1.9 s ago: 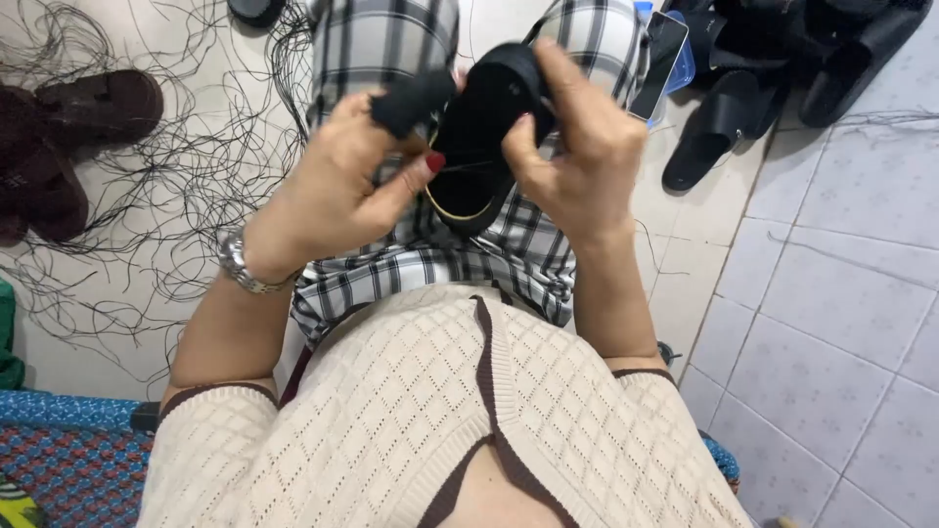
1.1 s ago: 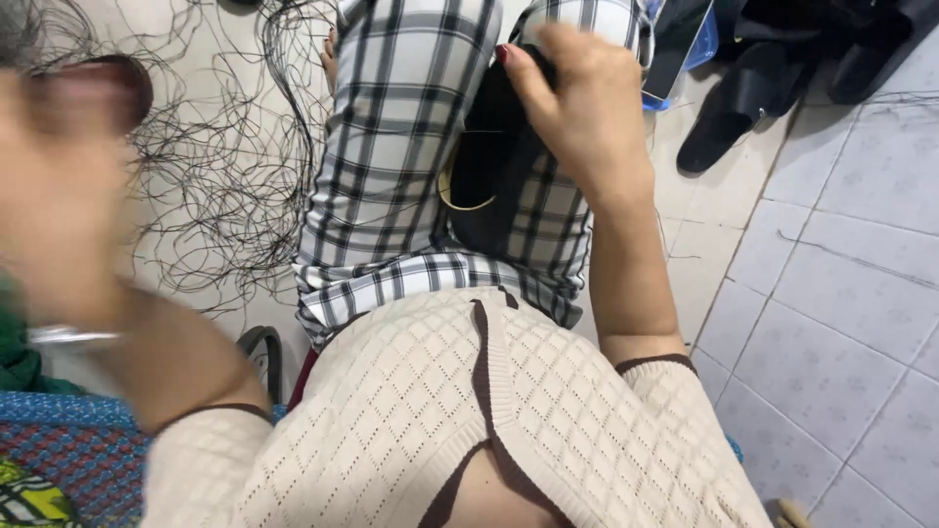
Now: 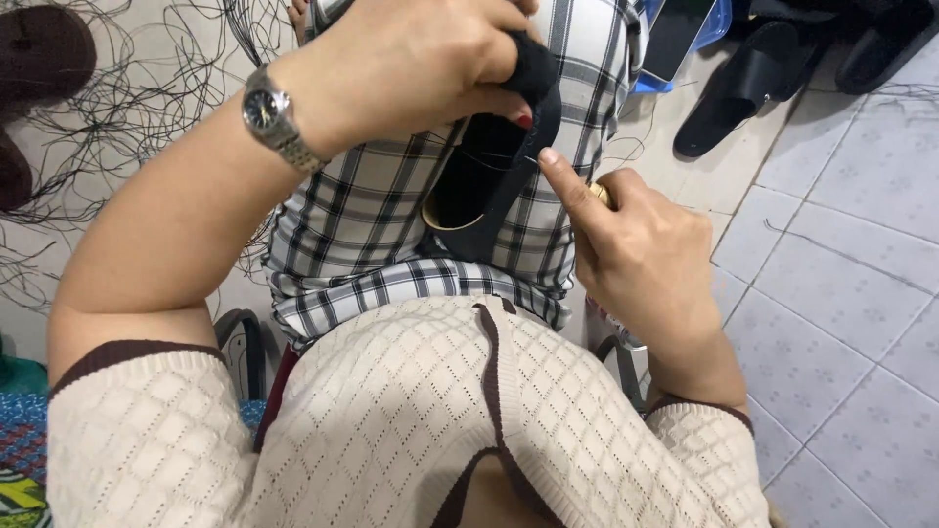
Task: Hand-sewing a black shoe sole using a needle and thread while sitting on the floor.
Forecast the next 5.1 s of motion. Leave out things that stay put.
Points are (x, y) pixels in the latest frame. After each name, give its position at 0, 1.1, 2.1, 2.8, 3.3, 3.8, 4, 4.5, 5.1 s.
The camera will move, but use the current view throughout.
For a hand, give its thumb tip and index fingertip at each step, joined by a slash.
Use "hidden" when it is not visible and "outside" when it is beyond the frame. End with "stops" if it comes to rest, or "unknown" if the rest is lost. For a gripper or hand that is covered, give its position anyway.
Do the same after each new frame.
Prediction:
black shoe: (491, 169) (493, 136) (502, 133) (524, 123) (523, 133) (532, 118) (524, 122) (511, 137) (511, 137)
wooden-handled sewing awl: (594, 194) hidden (534, 183) (568, 203) (595, 217) (608, 210) (611, 199) (835, 274) (581, 193)
black sewing thread: (491, 158) hidden (483, 154) (509, 181) (529, 200) (536, 207) (534, 192) (640, 191) (518, 160)
left hand: (526, 111)/(471, 78) (458, 203)/(424, 226) (457, 174)/(447, 167) (492, 181)/(482, 115) (486, 176)/(499, 127) (498, 161)/(493, 142) (468, 158)/(494, 145) outside (509, 138)/(440, 152)
right hand: (599, 196)/(547, 152) (525, 117)/(542, 31) (525, 174)/(534, 176) (559, 188)/(559, 163) (533, 210)/(543, 199) (565, 218)/(565, 220) (568, 202)/(557, 201) (875, 259)/(858, 280) (538, 162)/(547, 178)

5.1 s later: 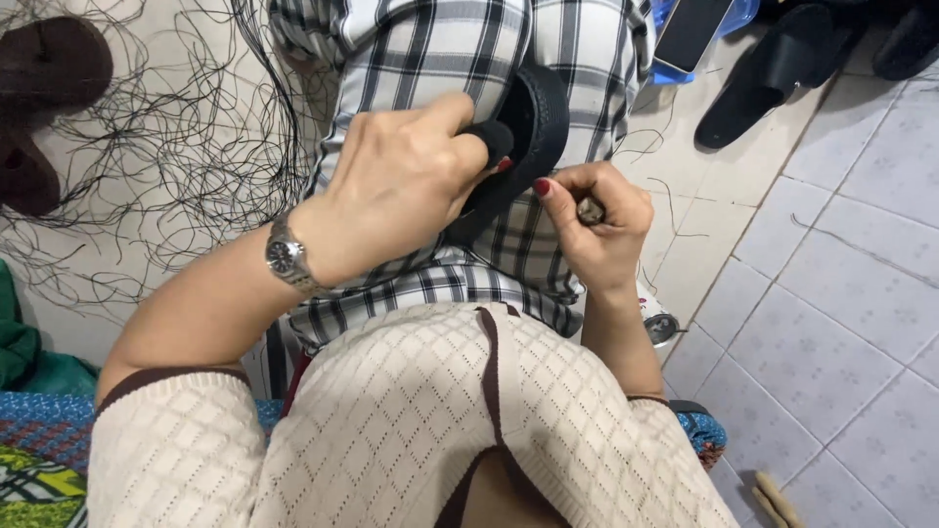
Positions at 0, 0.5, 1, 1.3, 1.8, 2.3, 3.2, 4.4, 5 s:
black shoe: (525, 144) (535, 145) (516, 162) (524, 152) (518, 148) (525, 139) (546, 140) (528, 134) (528, 134)
wooden-handled sewing awl: (590, 211) (584, 273) (591, 212) (595, 213) (581, 223) (556, 196) (646, 209) (593, 204) (586, 206)
black sewing thread: (525, 176) (496, 265) hidden hidden hidden (506, 165) (578, 203) (529, 174) (495, 156)
left hand: (514, 160)/(444, 174) (512, 180)/(469, 160) unknown
right hand: (546, 181)/(555, 195) (520, 267)/(517, 259) (581, 206)/(554, 182) (600, 227)/(551, 168) (550, 195)/(546, 166) (561, 191)/(553, 185) (596, 218)/(599, 222) (548, 182)/(551, 195) (586, 213)/(568, 177)

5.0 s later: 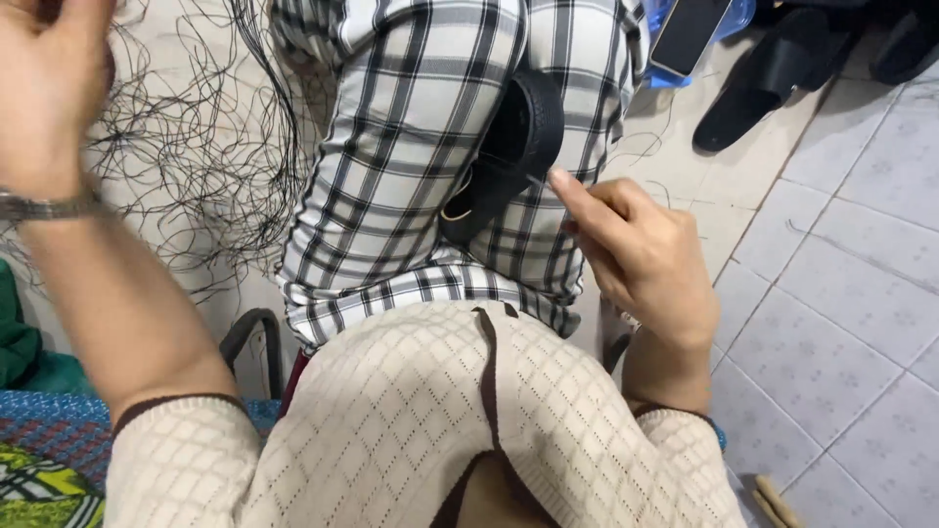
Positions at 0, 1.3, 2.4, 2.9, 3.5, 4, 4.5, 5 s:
black shoe: (514, 151) (514, 151) (536, 137) (513, 153) (496, 146) (513, 132) (516, 119) (516, 119)
wooden-handled sewing awl: (578, 208) (558, 183) (620, 214) (660, 237) (561, 141) (597, 206) (579, 197) (584, 204)
black sewing thread: (491, 161) hidden (552, 210) (583, 176) (490, 134) (491, 144) (492, 151) (493, 156)
left hand: (112, 7)/(91, 8) (481, 220)/(471, 203) (516, 184)/(513, 145) (372, 96)/(343, 112) (459, 246)/(447, 234) (468, 206)/(440, 224) (509, 130)/(466, 154) (149, 29)/(121, 57)
right hand: (579, 215)/(560, 180) (564, 189)/(559, 176) (578, 222)/(581, 223) (665, 215)/(645, 181) (538, 101)/(549, 51) (545, 180)/(556, 146) (536, 171)/(539, 182) (570, 217)/(558, 180)

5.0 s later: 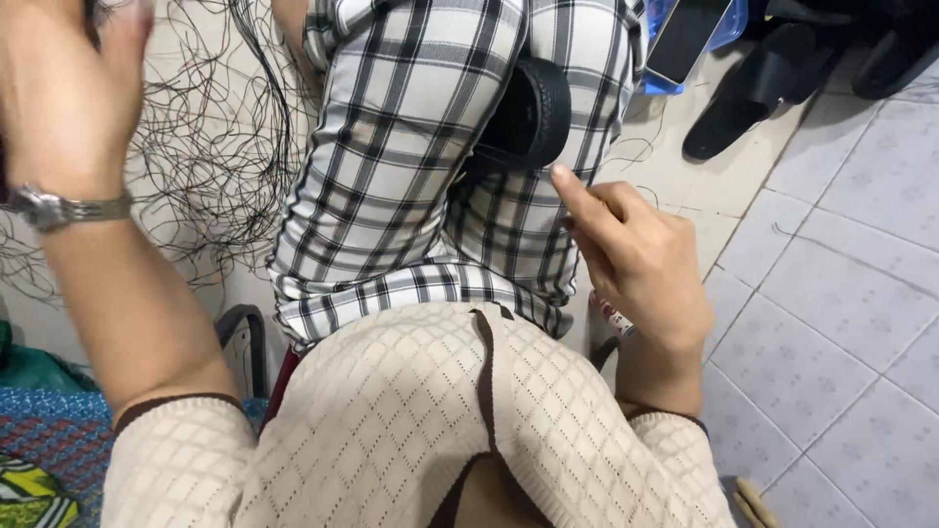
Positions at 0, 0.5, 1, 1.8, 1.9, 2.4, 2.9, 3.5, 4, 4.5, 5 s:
black shoe: (521, 117) (533, 114) (524, 134) (526, 131) (533, 138) (530, 143) (517, 129) (517, 129) (527, 123) (522, 139) (532, 134)
wooden-handled sewing awl: (586, 199) (591, 206) (566, 222) (611, 253) (596, 238) (584, 239) (869, 258) (585, 203) (570, 183) (582, 205) (594, 227)
black sewing thread: (491, 150) hidden hidden (555, 211) (539, 212) (518, 216) (654, 206) hidden hidden hidden hidden
left hand: outside/(108, 27) (512, 176)/(477, 127) (496, 177)/(446, 178) (480, 178)/(498, 161) (509, 184)/(495, 175) (492, 204)/(478, 198) (120, 27)/outside (517, 147)/(481, 160) (484, 162)/(470, 187) (139, 35)/(91, 41) (510, 192)/(480, 138)
right hand: (570, 212)/(563, 173) (595, 219)/(552, 156) (547, 205)/(562, 180) (571, 255)/(579, 209) (540, 231)/(544, 224) (543, 235)/(535, 219) (854, 224)/(901, 226) (546, 171)/(546, 182) (527, 162)/(556, 132) (575, 252)/(568, 218) (594, 240)/(553, 178)

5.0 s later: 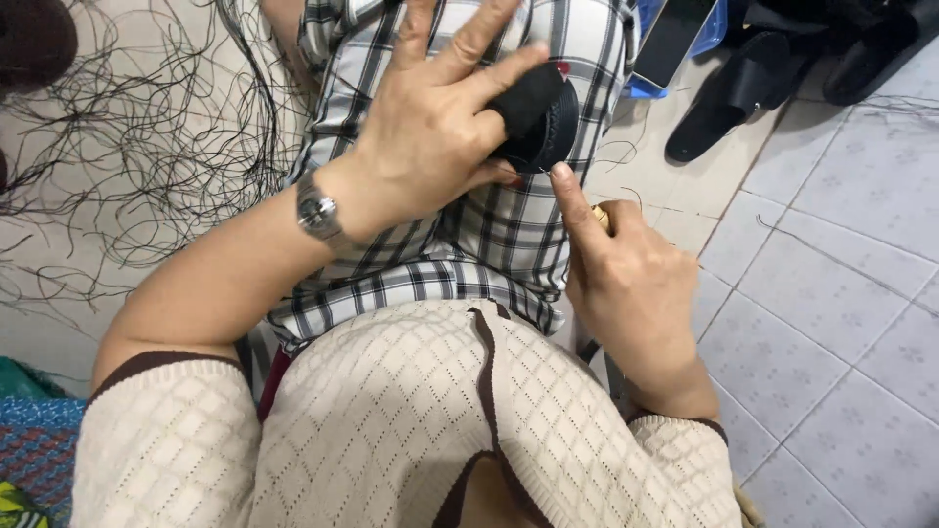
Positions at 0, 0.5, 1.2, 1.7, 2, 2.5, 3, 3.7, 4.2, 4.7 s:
wooden-handled sewing awl: (599, 217) (575, 217) (551, 196) (584, 232) (614, 241) (705, 244) (573, 226) (570, 279) (615, 204) (604, 203)
black sewing thread: hidden hidden (523, 177) (531, 204) (566, 199) (625, 192) (569, 221) (498, 258) hidden hidden
left hand: (514, 184)/(487, 130) (533, 157)/(508, 88) (498, 193)/(486, 196) (514, 185)/(491, 181) (507, 186)/(491, 183) (279, 42)/(244, 41) (505, 174)/(450, 180) (504, 183)/(460, 185) (516, 140)/(471, 167) (142, 20)/(105, 47)
right hand: (598, 231)/(560, 169) (557, 192)/(552, 158) (557, 200)/(554, 187) (530, 223)/(537, 218) (571, 253)/(582, 258) (708, 199)/(703, 210) (527, 212)/(541, 209) (524, 242)/(528, 258) (570, 184)/(570, 197) (582, 222)/(571, 196)

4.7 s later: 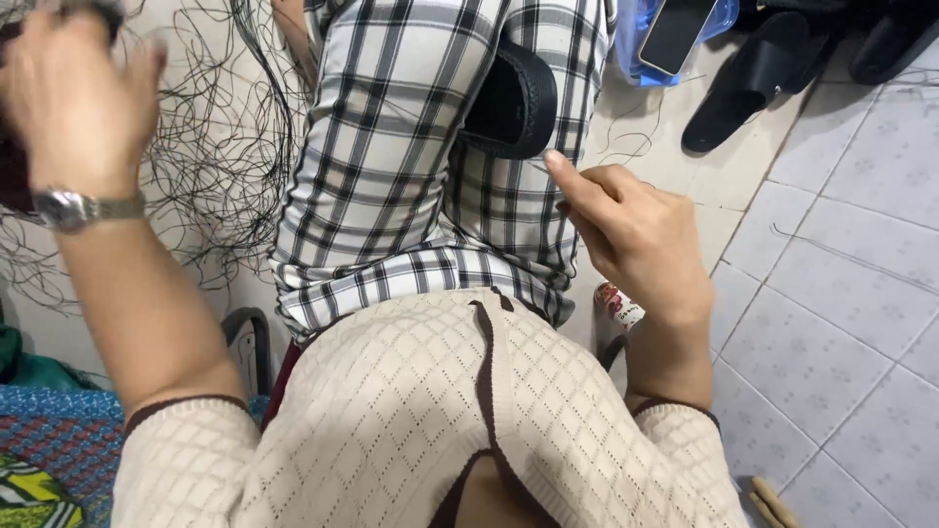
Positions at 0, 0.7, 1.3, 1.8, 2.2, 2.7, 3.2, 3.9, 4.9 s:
wooden-handled sewing awl: (592, 165) (569, 156) (541, 179) (594, 226) (589, 199) (584, 193) (841, 214) (559, 174) (576, 176)
black sewing thread: hidden hidden (491, 157) (544, 183) (527, 181) (516, 188) (639, 161) hidden hidden
left hand: (140, 8)/(106, 34) (532, 135)/(494, 85) (465, 209)/(492, 183) (485, 173)/(467, 177) (501, 158)/(472, 164) (480, 179)/(468, 179) outside/(90, 2) (501, 123)/(456, 146) (518, 164)/(474, 127)
right hand: (575, 189)/(557, 157) (575, 181)/(538, 126) (547, 188)/(543, 172) (577, 244)/(578, 194) (544, 219)/(555, 207) (553, 213)/(550, 209) (831, 185)/(852, 185) (524, 166)/(527, 180) (583, 197)/(540, 145)

